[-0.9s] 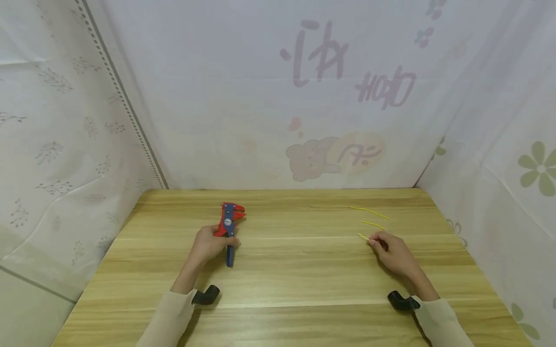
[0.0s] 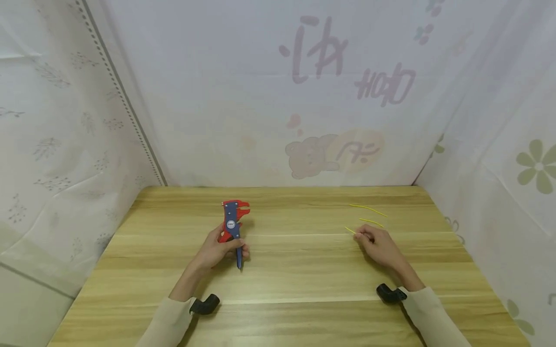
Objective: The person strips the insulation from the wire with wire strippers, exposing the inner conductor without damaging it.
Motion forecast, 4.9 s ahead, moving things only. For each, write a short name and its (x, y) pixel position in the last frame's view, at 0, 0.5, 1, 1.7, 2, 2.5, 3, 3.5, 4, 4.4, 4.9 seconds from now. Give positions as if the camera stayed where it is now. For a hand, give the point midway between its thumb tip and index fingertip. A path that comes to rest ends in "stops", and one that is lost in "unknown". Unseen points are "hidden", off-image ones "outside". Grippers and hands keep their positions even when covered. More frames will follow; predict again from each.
red and blue wire stripper: (232, 228) (237, 232) (243, 235) (253, 239) (257, 239) (264, 239) (270, 241) (272, 244) stops
short yellow wire: (356, 233) (350, 232) (345, 232) (330, 232) (325, 230) (321, 230) (318, 227) (315, 228) (312, 228) (309, 227) (305, 227)
left hand: (235, 232) (245, 243) (252, 246) (261, 250) (262, 252) (270, 253) (276, 257) (280, 260) stops
right hand: (351, 239) (344, 236) (338, 238) (324, 236) (320, 235) (315, 233) (312, 230) (310, 231) (307, 232) (304, 232) (301, 231)

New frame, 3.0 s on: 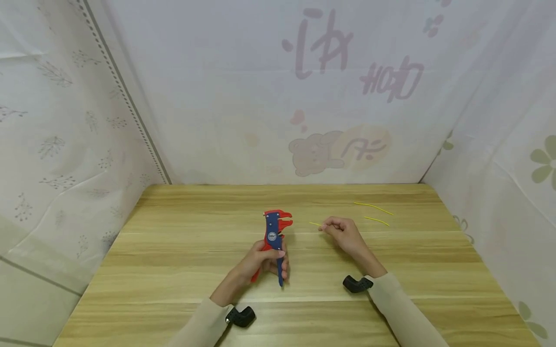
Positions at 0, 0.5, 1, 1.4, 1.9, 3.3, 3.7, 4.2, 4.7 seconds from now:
short yellow wire: (322, 226) (319, 227) (316, 227) (312, 225) (309, 226) (304, 225) stops
right hand: (316, 229) (313, 230) (311, 231) (308, 230) (304, 230) (300, 230) stops

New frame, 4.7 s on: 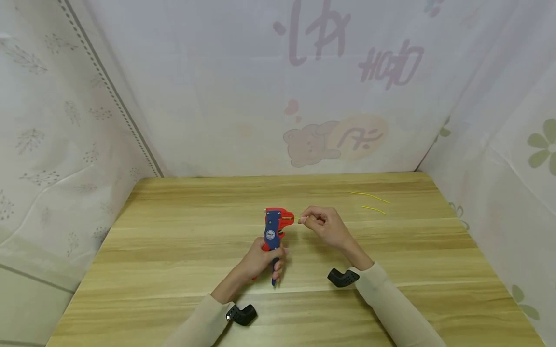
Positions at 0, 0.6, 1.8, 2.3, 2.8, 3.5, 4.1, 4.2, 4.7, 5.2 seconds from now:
short yellow wire: (299, 218) (301, 219) (301, 218) (301, 216) (307, 214) (319, 216) (336, 216) (339, 215) (354, 216) (363, 216)
right hand: (294, 223) (297, 222) (298, 222) (297, 220) (301, 216) (313, 219) (329, 218) (332, 217) (348, 217) (358, 219)

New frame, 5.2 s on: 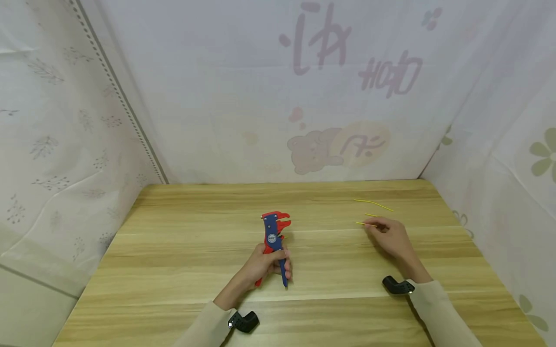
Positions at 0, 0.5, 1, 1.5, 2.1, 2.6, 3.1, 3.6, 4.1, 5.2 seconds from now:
short yellow wire: (375, 216) (375, 216) (375, 216) (375, 216) (375, 216) (377, 217) (377, 217) (373, 217) (371, 214) (361, 216)
right hand: (362, 226) (367, 227) (368, 229) (372, 222) (376, 218) (375, 220) (375, 219) (369, 218) (368, 217) (354, 220)

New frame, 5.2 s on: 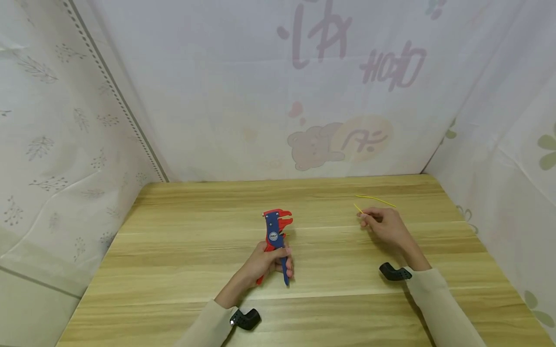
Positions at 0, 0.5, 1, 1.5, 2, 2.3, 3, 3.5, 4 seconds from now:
short yellow wire: (363, 213) (359, 214) (352, 215) (345, 215) (340, 216) (337, 217) (328, 215) (322, 216) (318, 220)
right hand: (356, 217) (352, 219) (345, 219) (337, 220) (332, 221) (330, 221) (319, 219) (314, 221) (310, 224)

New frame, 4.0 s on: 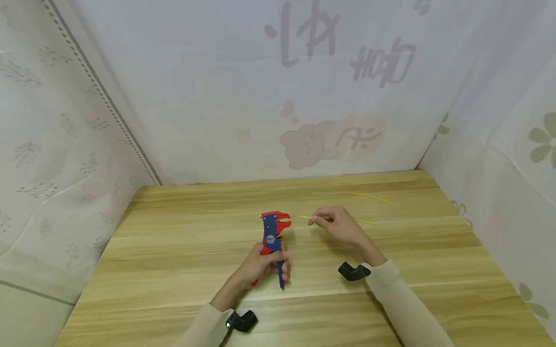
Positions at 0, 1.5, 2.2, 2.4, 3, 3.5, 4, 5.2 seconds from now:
short yellow wire: (313, 218) (302, 223) stops
right hand: (305, 223) (297, 229) (296, 229) (296, 230) (295, 229) stops

